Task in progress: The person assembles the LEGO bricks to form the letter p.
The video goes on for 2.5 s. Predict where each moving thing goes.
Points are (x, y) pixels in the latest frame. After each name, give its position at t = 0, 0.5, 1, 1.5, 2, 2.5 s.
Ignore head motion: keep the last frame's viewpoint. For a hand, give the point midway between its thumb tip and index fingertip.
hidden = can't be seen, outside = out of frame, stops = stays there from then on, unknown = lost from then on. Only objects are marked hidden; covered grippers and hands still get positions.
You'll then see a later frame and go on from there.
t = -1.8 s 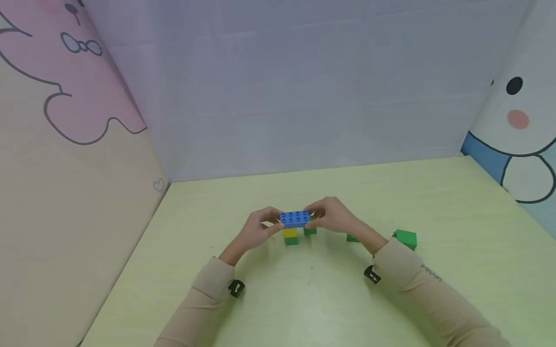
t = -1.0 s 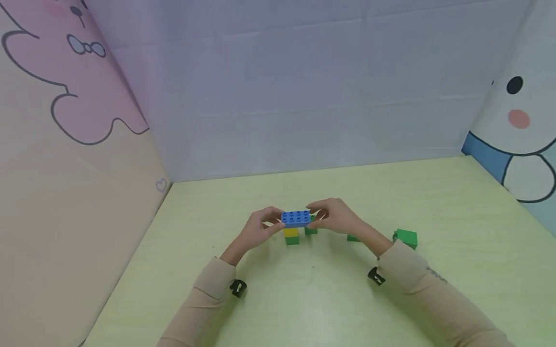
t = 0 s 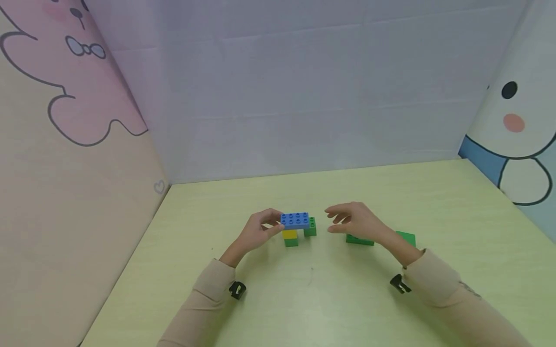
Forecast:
right hand: (326, 221) (335, 222) (345, 223) (355, 223) (370, 226) (385, 229)

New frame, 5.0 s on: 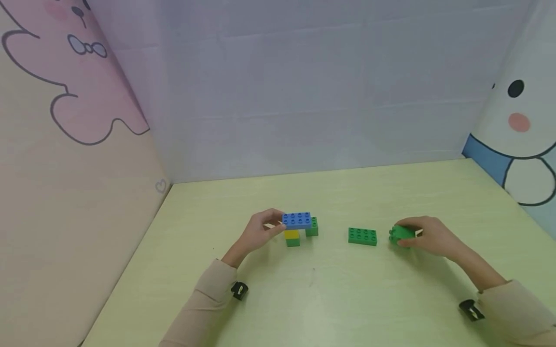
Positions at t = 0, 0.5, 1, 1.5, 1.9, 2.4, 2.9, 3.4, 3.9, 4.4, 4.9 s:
tall green 2x2 brick: (401, 235) (397, 232) (391, 227) (387, 222) (384, 219) (377, 217) (373, 213) (367, 210) (357, 208) (349, 205) (341, 203)
right hand: (395, 236) (390, 231) (385, 225) (381, 221) (378, 218) (372, 215) (369, 211) (364, 210) (353, 207) (346, 203) (339, 202)

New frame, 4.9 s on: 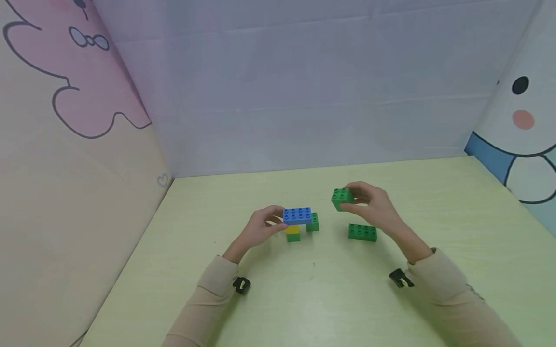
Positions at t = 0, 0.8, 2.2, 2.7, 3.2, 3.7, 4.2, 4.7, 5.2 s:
tall green 2x2 brick: (342, 200) (331, 198) (312, 199) (308, 198) (304, 199) (299, 200) (295, 202) (290, 204) (289, 205)
right hand: (340, 198) (330, 196) (313, 200) (308, 199) (305, 199) (299, 200) (295, 202) (290, 205) (289, 206)

